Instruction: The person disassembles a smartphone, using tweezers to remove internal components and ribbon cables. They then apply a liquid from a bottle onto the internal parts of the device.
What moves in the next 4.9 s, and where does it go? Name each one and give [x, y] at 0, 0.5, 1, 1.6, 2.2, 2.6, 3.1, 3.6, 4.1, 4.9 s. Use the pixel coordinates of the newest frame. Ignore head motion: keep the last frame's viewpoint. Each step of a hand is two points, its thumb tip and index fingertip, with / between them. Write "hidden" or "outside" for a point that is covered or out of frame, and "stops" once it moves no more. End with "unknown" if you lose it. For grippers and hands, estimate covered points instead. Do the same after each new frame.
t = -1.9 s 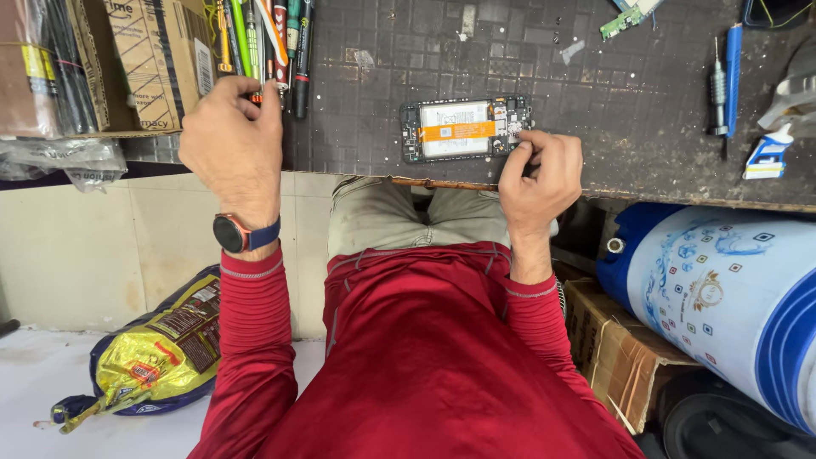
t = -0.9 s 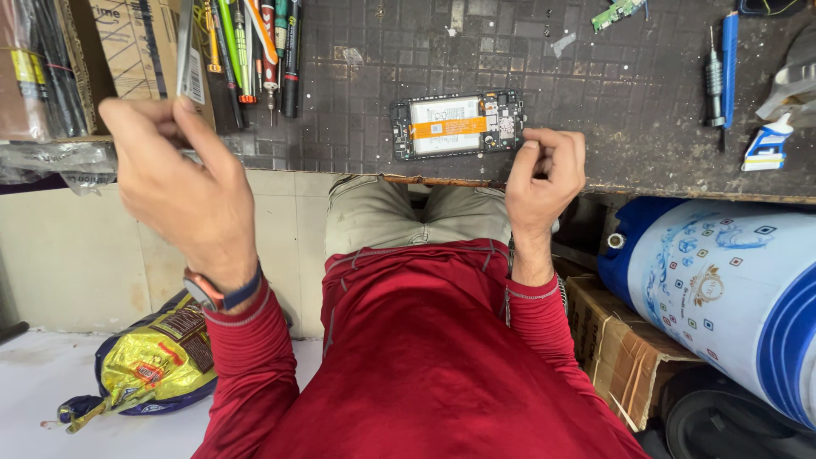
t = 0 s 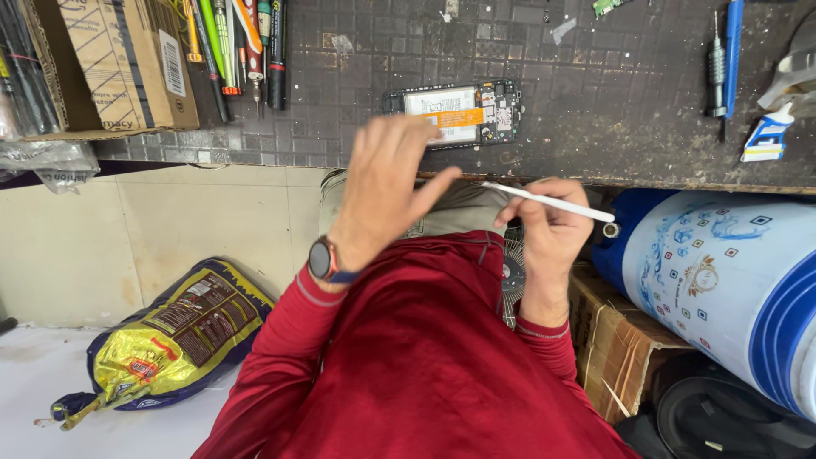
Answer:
opened smartphone with orange ribbon cable: [453, 116] [460, 117] [476, 134] [516, 161] [443, 195] [421, 195] [417, 206] [414, 205] [407, 202] [404, 182]
silver metal tweezers: [548, 200] [562, 182] [581, 159] [647, 146] [608, 216] [605, 309] [619, 310] [619, 306] [605, 299] [570, 273]
small round vibration motor: hidden hidden hidden hidden hidden [472, 238] [478, 247] [475, 245] [468, 241] [463, 216]
left hand: [455, 175]/[435, 132] [452, 153]/[441, 84] [461, 162]/[445, 102] [477, 222]/[490, 113] [453, 206]/[488, 141] [447, 225]/[467, 144] [459, 234]/[469, 139] [459, 234]/[468, 133] [448, 231]/[460, 148] [442, 207]/[449, 137]
right hand: [531, 199]/[535, 191] [542, 177]/[546, 169] [567, 170]/[570, 151] [645, 155]/[647, 128] [592, 223]/[603, 202] [563, 299]/[600, 279] [568, 292]/[607, 271] [560, 291]/[601, 268] [544, 280]/[580, 266] [518, 262]/[561, 242]

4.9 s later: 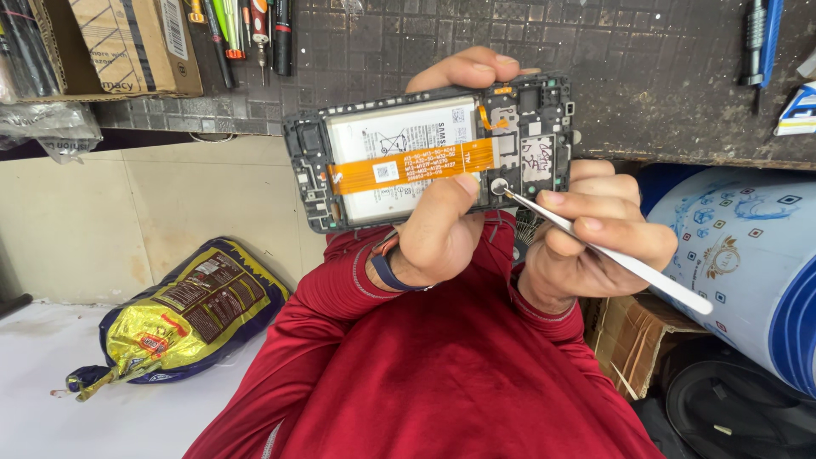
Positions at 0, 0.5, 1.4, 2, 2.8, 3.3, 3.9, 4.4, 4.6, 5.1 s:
opened smartphone with orange ribbon cable: [428, 154] [435, 141] [435, 101] [416, 99] [415, 101] [416, 95] [422, 150] [419, 160] [418, 159] [421, 170]
silver metal tweezers: [607, 251] [597, 235] [665, 55] outside [688, 27] outside [571, 190] [566, 224] [564, 220] [580, 197]
small round vibration motor: [498, 186] [497, 170] [584, 31] [579, 18] outside stops
left hand: [468, 182]/[476, 106] [462, 171]/[479, 96] [459, 105]/[472, 55] [437, 100]/[448, 55] [434, 103]/[443, 60] [436, 101]/[443, 44] [445, 172]/[475, 108] [437, 188]/[471, 118] [434, 191]/[471, 119] [440, 204]/[473, 129]
right hand: [549, 240]/[596, 218] [540, 222]/[579, 207] [634, 37]/[645, 38] outside [653, 18]/[654, 2] [596, 32]/outside [542, 202]/[536, 185] [540, 231]/[534, 210] [543, 229]/[535, 203] [559, 219]/[526, 200]

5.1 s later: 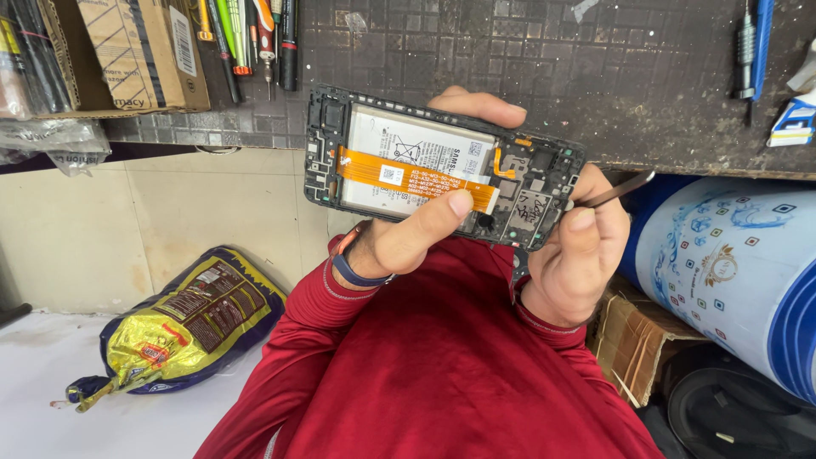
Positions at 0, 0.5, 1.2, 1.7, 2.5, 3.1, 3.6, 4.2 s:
opened smartphone with orange ribbon cable: [442, 167] [444, 170] [458, 172] [455, 169] [471, 164] [520, 155] stops
silver metal tweezers: [607, 195] [611, 182] [622, 184] [614, 183] [607, 182] [655, 145] stops
left hand: [465, 202]/[497, 124] [467, 208]/[497, 126] [475, 204]/[501, 123] [483, 196]/[502, 115] [504, 189]/[511, 111] [512, 190]/[503, 116] [505, 178]/[501, 117] [503, 174]/[499, 106]
right hand: [586, 217]/[547, 200] [582, 202]/[552, 195] [582, 199]/[555, 194] [611, 217]/[563, 196] [572, 206]/[558, 167] [627, 171]/[590, 148] [625, 172]/[592, 139] [628, 171]/[593, 137]

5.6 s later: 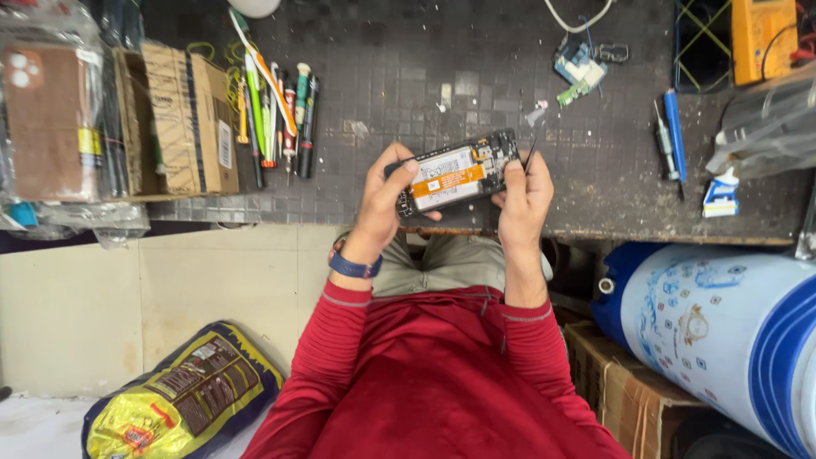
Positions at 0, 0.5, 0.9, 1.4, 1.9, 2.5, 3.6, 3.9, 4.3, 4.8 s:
opened smartphone with orange ribbon cable: [453, 173] [453, 190] [450, 176] [427, 155] [452, 156] [454, 196] [452, 230] [454, 230] [454, 228] [457, 222]
silver metal tweezers: [532, 148] [527, 159] [545, 141] [540, 138] [546, 135] [595, 188] [526, 294] [527, 296] [524, 297] [506, 281]
left hand: [411, 162]/[415, 170] [420, 182]/[456, 181] [413, 183]/[454, 159] [402, 164]/[444, 146] [433, 170]/[457, 117] [445, 200]/[456, 170] [438, 229]/[461, 210] [440, 230]/[463, 214] [441, 228]/[468, 207] [442, 222]/[467, 202]
right hand: [515, 162]/[506, 164] [511, 164]/[503, 166] [531, 157]/[516, 157] [529, 152]/[509, 155] [537, 150]/[520, 147] [552, 178]/[577, 173] [481, 267]/[527, 271] [484, 268]/[529, 271] [480, 264]/[528, 271] [480, 261]/[517, 269]

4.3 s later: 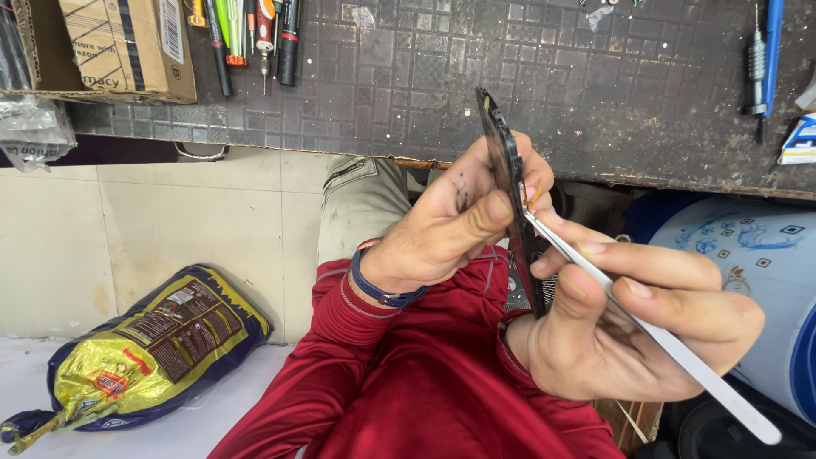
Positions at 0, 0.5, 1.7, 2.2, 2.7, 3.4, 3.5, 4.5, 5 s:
opened smartphone with orange ribbon cable: [513, 201] [513, 191] [508, 169] [493, 194] [496, 271] [542, 237] [546, 238] [484, 247] [454, 226]
silver metal tweezers: [650, 326] [604, 291] [580, 276] [620, 265] [637, 259] [773, 217] [783, 229] [701, 298] [688, 254]
left hand: [499, 203]/[529, 170] [498, 193]/[524, 162] [498, 173]/[521, 143] [453, 140]/[540, 149] [502, 191]/[556, 239] [514, 266]/[576, 141] [547, 298]/[581, 133] [500, 268]/[531, 187] [476, 250]/[518, 187]
right hand: [577, 270]/[649, 281] [566, 260]/[616, 271] [539, 247]/[598, 256] [572, 261]/[620, 237] [570, 263]/[610, 221] [759, 187]/[752, 180] [766, 200]/[759, 193] [654, 277]/[689, 263] [636, 251]/[651, 230]

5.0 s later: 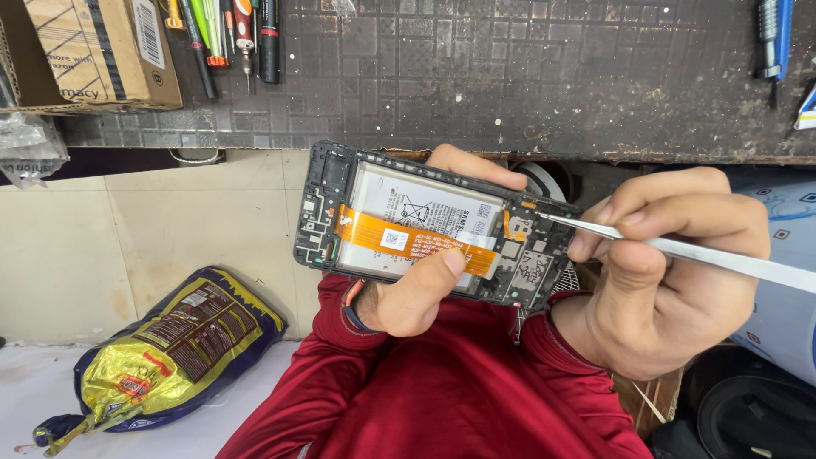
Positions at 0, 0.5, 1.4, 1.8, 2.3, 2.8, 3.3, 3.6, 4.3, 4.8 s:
opened smartphone with orange ribbon cable: [437, 229] [434, 227] [439, 225] [435, 223] [429, 216] [425, 215] [429, 213] [429, 208] [456, 194] [455, 198]
silver metal tweezers: [682, 250] [670, 238] [672, 256] [667, 246] [657, 238] [645, 236] [646, 260] [637, 253] [678, 248] [672, 243]
left hand: [458, 254]/[503, 183] [457, 254]/[502, 183] [448, 254]/[481, 262] [445, 253]/[480, 253] [443, 246]/[477, 253] [439, 253]/[469, 259] [437, 247]/[473, 232] [435, 234]/[478, 206] [473, 226]/[543, 144] [513, 213]/[537, 149]
right hand: [625, 250]/[644, 223] [611, 233]/[638, 213] [614, 260]/[648, 216] [602, 243]/[646, 211] [584, 234]/[628, 205] [581, 230]/[617, 204] [567, 253]/[601, 228] [569, 248]/[606, 225] [602, 234]/[645, 214] [586, 221]/[631, 212]

